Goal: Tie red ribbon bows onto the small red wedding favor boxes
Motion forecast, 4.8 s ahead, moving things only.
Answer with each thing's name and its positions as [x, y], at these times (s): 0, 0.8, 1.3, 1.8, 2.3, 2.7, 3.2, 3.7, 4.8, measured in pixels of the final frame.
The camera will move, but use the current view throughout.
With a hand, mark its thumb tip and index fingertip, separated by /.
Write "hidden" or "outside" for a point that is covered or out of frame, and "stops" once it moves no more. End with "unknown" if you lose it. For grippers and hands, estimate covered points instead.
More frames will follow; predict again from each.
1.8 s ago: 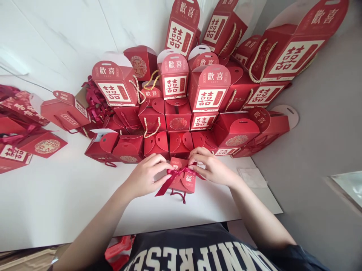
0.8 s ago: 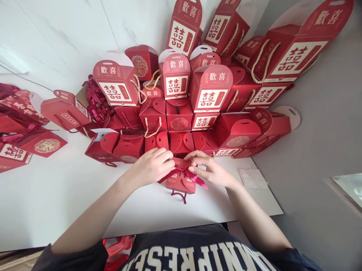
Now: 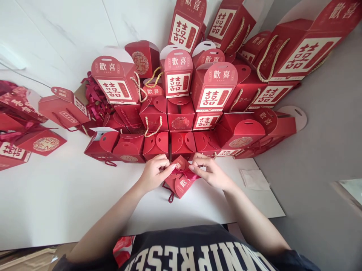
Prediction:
left hand: [173, 165]/[161, 173] [175, 174]/[172, 180] [165, 164]/[167, 164] [176, 179]/[172, 179] [173, 168]/[162, 182] [174, 176]/[163, 183] [172, 189]/[172, 193] [170, 188]/[165, 187] [174, 177]/[174, 169]
right hand: [190, 167]/[198, 175] [199, 166]/[197, 167] [188, 179]/[184, 178] [189, 173]/[185, 172] [192, 190]/[188, 193] [190, 171]/[190, 171] [172, 164]/[165, 161] [193, 172]/[190, 168] [201, 175]/[199, 170]

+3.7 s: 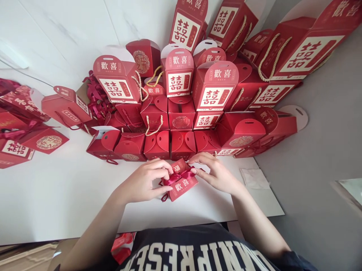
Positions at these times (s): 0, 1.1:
left hand: [171, 186]/[166, 185] [175, 176]/[175, 167]
right hand: [193, 170]/[190, 167] [201, 173]/[199, 168]

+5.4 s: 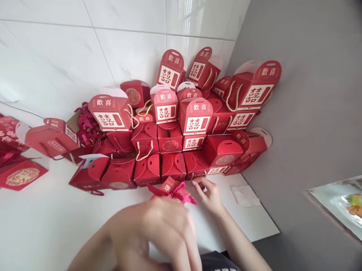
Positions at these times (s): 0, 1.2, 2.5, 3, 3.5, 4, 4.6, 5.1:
small red favor box with ribbon bow: [171, 192] [170, 204] [166, 203] [169, 206] [174, 204] [172, 201] [171, 201] [164, 200]
left hand: outside [164, 193]/[164, 195] [168, 217]/[165, 228] [166, 209]/[167, 200] [167, 197]/[162, 201] [173, 198]/[154, 197] [166, 210]/[150, 204] [163, 213]/[154, 204]
right hand: [194, 183]/[193, 186] [178, 215]/[177, 207] [175, 202]/[168, 184] [187, 196]/[180, 193] [189, 189]/[189, 185] [190, 199]/[193, 202] [183, 181]/[175, 181] [179, 191]/[179, 191]

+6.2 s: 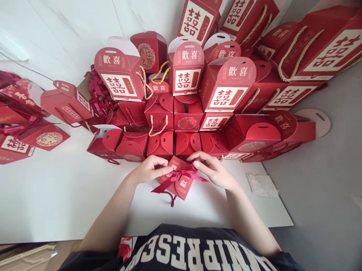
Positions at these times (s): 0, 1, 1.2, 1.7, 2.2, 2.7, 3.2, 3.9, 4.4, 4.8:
left hand: [173, 170]/[160, 175] [175, 169]/[160, 175] [176, 169]/[159, 174] [179, 181]/[167, 176] [180, 181]/[165, 178] [179, 176]/[166, 178] [176, 173]/[168, 176] [172, 162]/[164, 173] [181, 174]/[162, 171] [179, 183]/[165, 174]
right hand: [194, 163]/[192, 168] [192, 168]/[203, 180] [196, 167]/[206, 180] [190, 171]/[191, 173] [189, 167]/[195, 175] [199, 171]/[212, 183] [216, 250]/[203, 268] [169, 196]/[167, 190] [194, 202]/[192, 205] [188, 170]/[184, 163]

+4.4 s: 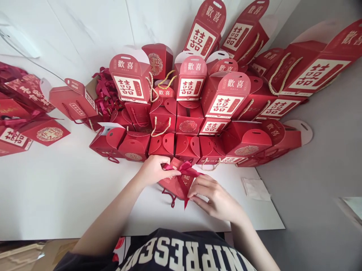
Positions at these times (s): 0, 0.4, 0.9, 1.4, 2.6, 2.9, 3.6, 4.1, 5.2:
left hand: [181, 173]/[162, 170] [178, 181]/[165, 172] [182, 178]/[179, 175] [176, 177]/[176, 175] [180, 184]/[164, 175] [180, 184]/[165, 174] [180, 184]/[166, 174] [177, 183]/[163, 174] [177, 171]/[166, 175]
right hand: [193, 199]/[191, 202] [188, 168]/[184, 162] [188, 170]/[192, 177] [195, 167]/[194, 170] [192, 176]/[202, 188] [204, 176]/[208, 178] [188, 177]/[189, 180] [204, 178]/[202, 179] [190, 175]/[199, 186]

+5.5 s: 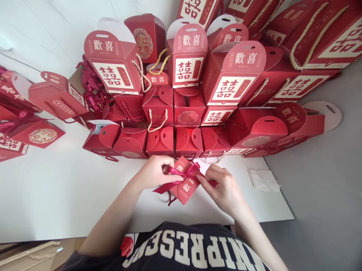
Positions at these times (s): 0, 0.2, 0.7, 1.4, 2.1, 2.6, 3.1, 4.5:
left hand: [182, 176]/[167, 174] [182, 182]/[167, 174] [183, 184]/[167, 174] [179, 188]/[169, 176] [175, 174]/[163, 180] [171, 169]/[158, 174] [171, 166]/[157, 173] [180, 177]/[163, 171]
right hand: [201, 175]/[212, 188] [207, 178]/[217, 190] [213, 168]/[205, 163] [194, 174]/[205, 180] [193, 173]/[205, 180] [191, 171]/[203, 178] [196, 168]/[196, 167] [210, 186]/[209, 185]

